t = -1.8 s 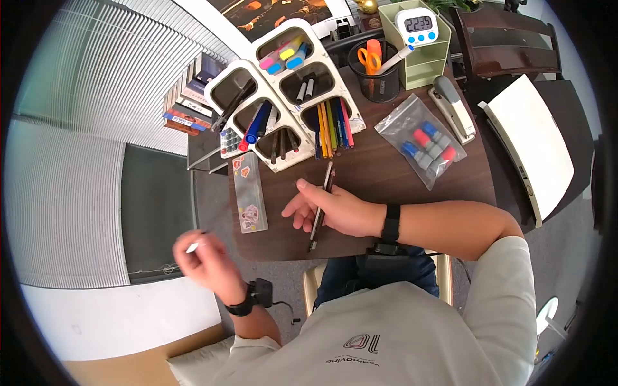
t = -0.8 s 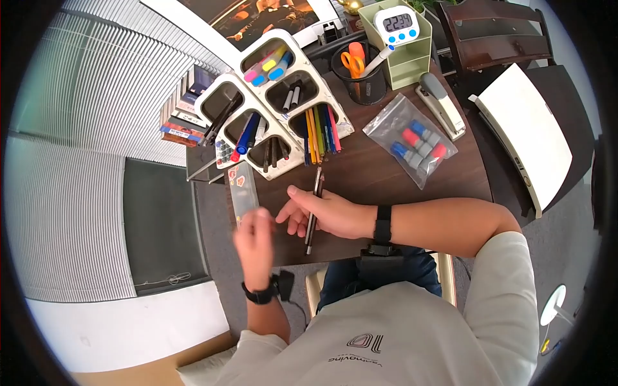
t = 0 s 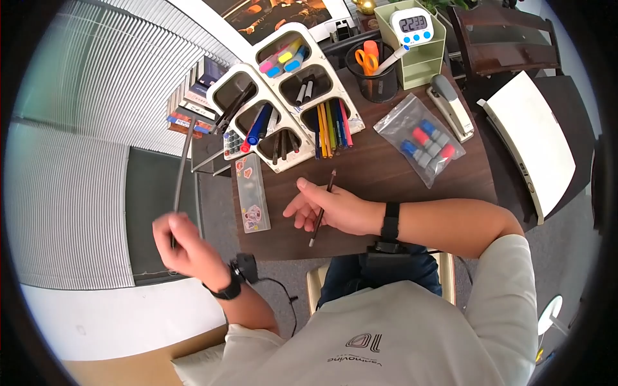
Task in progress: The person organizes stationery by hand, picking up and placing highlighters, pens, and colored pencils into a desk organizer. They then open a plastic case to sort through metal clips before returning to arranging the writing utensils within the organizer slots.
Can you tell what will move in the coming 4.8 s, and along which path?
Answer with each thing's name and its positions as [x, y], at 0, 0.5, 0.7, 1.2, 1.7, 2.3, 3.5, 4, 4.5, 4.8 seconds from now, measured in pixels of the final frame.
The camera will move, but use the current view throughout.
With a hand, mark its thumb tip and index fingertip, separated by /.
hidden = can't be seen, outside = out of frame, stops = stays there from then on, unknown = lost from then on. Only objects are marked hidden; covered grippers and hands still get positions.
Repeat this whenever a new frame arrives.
grey-black pen: [182, 172] [229, 110] hidden hidden hidden hidden hidden hidden hidden hidden
thin black pencil with silver end: [323, 207] [323, 207] [324, 207] [293, 214] [217, 114] hidden hidden hidden hidden hidden
white marker with red cap: [250, 138] [250, 138] [250, 138] [250, 138] [250, 138] hidden [302, 193] [256, 137] [265, 127] [265, 127]
thick blue marker: [259, 124] [259, 124] [259, 124] [259, 124] [259, 124] [262, 114] [307, 209] stops
white marker with green tip: [272, 121] [272, 121] [272, 121] [272, 121] [272, 121] hidden [324, 211] stops
left hand: [176, 213]/[184, 216] [207, 124]/[207, 135] [220, 167]/[226, 174] [270, 231]/[264, 234] [205, 130]/[196, 124] [278, 140]/[267, 116] [297, 248]/[296, 231] [240, 174]/[251, 166] [280, 202]/[281, 191] [310, 243]/[299, 226]
right hand: [301, 180]/[288, 216] [301, 179]/[289, 216] [302, 177]/[289, 215] [299, 183]/[287, 219] [299, 181]/[287, 218] [299, 180]/[287, 219] [296, 191]/[288, 205] [294, 197]/[288, 213] [300, 181]/[289, 203] [299, 186]/[287, 209]

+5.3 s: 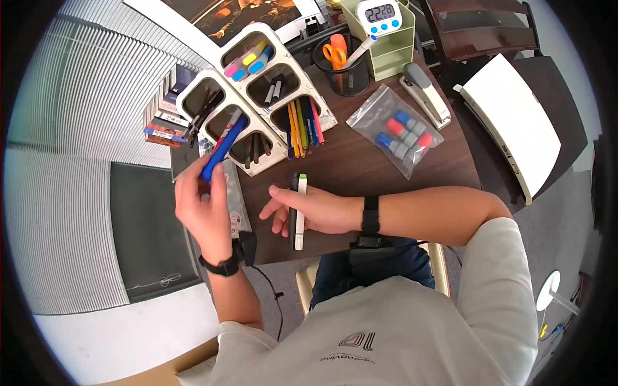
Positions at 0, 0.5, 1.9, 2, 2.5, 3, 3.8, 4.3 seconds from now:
thick blue marker: [223, 148] [232, 118] stops
black marker: [294, 212] [293, 210] [221, 140] [216, 134] hidden hidden hidden hidden
white marker with green tip: [300, 212] [300, 211] [296, 211] [296, 211] [296, 210] [230, 191] [245, 136] [245, 136]
left hand: [218, 167]/[206, 158] [253, 203]/[246, 205] [214, 148]/[205, 143] [213, 143]/[204, 138] [257, 190]/[245, 187] [233, 212]/[232, 212] [233, 146]/[221, 133] [269, 155]/[257, 131]

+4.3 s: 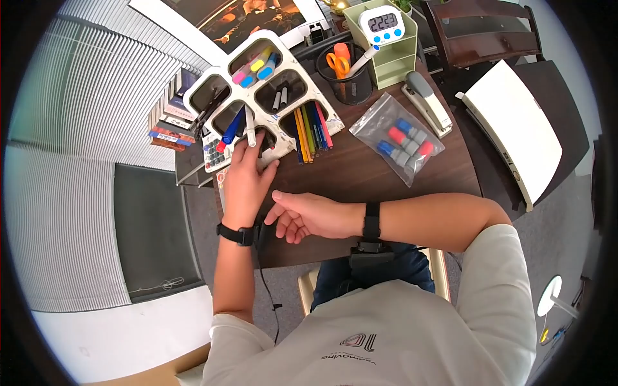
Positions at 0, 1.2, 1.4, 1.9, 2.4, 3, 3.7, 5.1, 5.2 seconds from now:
olive pen with red tip: hidden [256, 225] [272, 218] [229, 203] [257, 163] [257, 158] hidden hidden hidden
olive pen with red tip: hidden [265, 220] [283, 214] [288, 210] [288, 209] [291, 203] [251, 178] hidden hidden
olive pen with red tip: hidden hidden [287, 213] [292, 215] [294, 214] [294, 210] [292, 214] [246, 180] [252, 168]
left hand: [273, 161]/[261, 137] [260, 241]/[250, 224] [271, 235]/[264, 215] [228, 212]/[228, 201] [255, 180]/[249, 170] [276, 231]/[271, 239] [233, 186]/[236, 200] [243, 187]/[246, 208] [248, 179]/[248, 198]
right hand: [275, 191]/[270, 225] [269, 219]/[276, 237] [269, 217]/[274, 235] [274, 201]/[268, 226] [275, 198]/[271, 227] [278, 192]/[269, 222] [276, 191]/[272, 225] stops

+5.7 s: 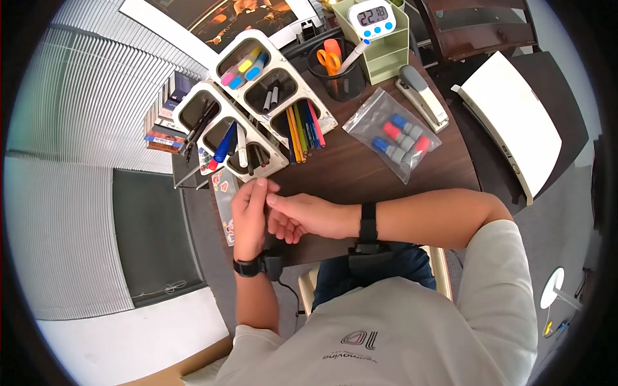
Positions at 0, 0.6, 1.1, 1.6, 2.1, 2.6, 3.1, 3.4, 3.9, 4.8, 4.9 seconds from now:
bunch of colored pencils: [303, 130] [309, 127] [297, 142] [294, 164] [298, 174] [344, 208] [344, 219] [321, 233] [295, 202] [298, 205] [298, 205]
blue colored pencil: hidden hidden hidden [305, 155] [306, 180] hidden hidden hidden [297, 196] [278, 154] [276, 157]
lime green colored pencil: [301, 129] [307, 126] [297, 138] [298, 155] [302, 165] hidden hidden hidden [297, 197] [302, 201] [302, 202]
pink colored pencil: [317, 124] [321, 122] [309, 142] [312, 175] [312, 187] hidden hidden hidden hidden [299, 204] [301, 206]
left hand: [262, 179]/[276, 182] [306, 115]/[329, 122] [306, 143]/[308, 162] [308, 181]/[311, 199] [314, 199]/[320, 215] [338, 234]/[342, 216] [302, 225]/[299, 187] [320, 244]/[318, 216] [291, 183]/[314, 177] [295, 196]/[310, 184] [298, 196]/[309, 186]
right hand: [269, 195]/[279, 233] [279, 279]/[317, 274] [279, 281]/[313, 278] [286, 285]/[311, 280] [337, 241]/[337, 240] [307, 225]/[306, 212] [318, 218]/[324, 211] [323, 229]/[315, 214] [336, 219]/[331, 205] [301, 165]/[295, 153] [287, 167]/[284, 151]

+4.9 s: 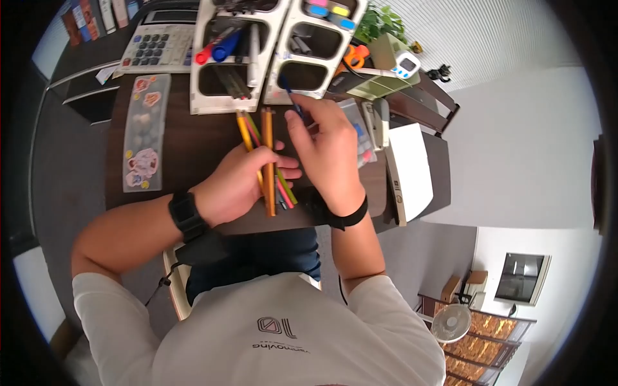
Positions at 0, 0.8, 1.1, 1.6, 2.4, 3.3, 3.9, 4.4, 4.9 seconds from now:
blue colored pencil: [295, 101] [286, 92] stops
dark brown colored pencil: hidden [276, 153] [294, 155] [318, 103] [287, 92] stops
orange colored pencil: [269, 162] [269, 153] [280, 159] [280, 160] [274, 154] [297, 90] stops
light brown colored pencil: hidden hidden hidden hidden hidden [277, 153] [280, 142] [340, 118] [301, 89]
left hand: [275, 152]/[282, 147] [278, 150]/[289, 146] [278, 148]/[290, 143] [270, 147]/[288, 146] [279, 147]/[288, 145] [274, 146]/[283, 140] [274, 139]/[285, 135] [273, 148]/[280, 135] [277, 143]/[284, 136]
right hand: [295, 116]/[300, 100] [290, 190]/[299, 179] [320, 187]/[323, 175] [324, 117]/[329, 105] [291, 192]/[300, 190] [293, 120]/[303, 92] [307, 187]/[313, 167] [370, 149]/[370, 138] [305, 111]/[309, 98]

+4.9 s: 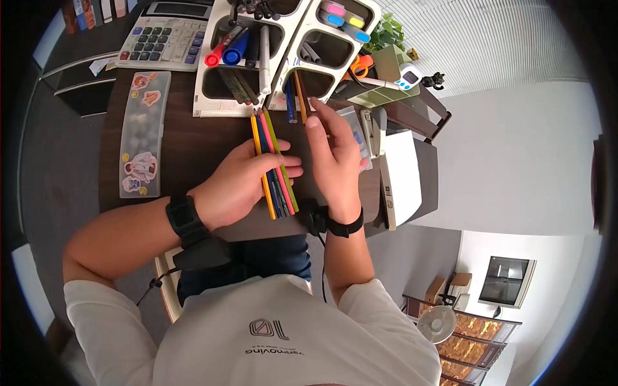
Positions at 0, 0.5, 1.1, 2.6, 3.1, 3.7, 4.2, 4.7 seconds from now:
bunch of colored pencils: [272, 164] [273, 168] [285, 173] [273, 173] [279, 170] [278, 170] [281, 173] [288, 179]
lime green colored pencil: [281, 159] [286, 154] [351, 130] [322, 101] stops
pink colored pencil: [277, 164] [281, 165] [293, 173] [346, 177] [332, 103] stops
dark green colored pencil: hidden [278, 170] [289, 175] [278, 173] [283, 170] [282, 168] [290, 157] [302, 162]
left hand: [283, 152]/[287, 144] [287, 158]/[291, 148] [290, 158]/[308, 150] [278, 162]/[289, 146] [286, 161]/[289, 149] [283, 160]/[291, 149] [286, 160]/[296, 148] [295, 164]/[309, 154]
right hand: [312, 121]/[315, 107] [301, 197]/[303, 194] [372, 162]/[375, 147] [372, 195]/[375, 186] [331, 130]/[339, 112] [337, 127]/[334, 114] [308, 199]/[310, 197] [310, 203]/[314, 191]

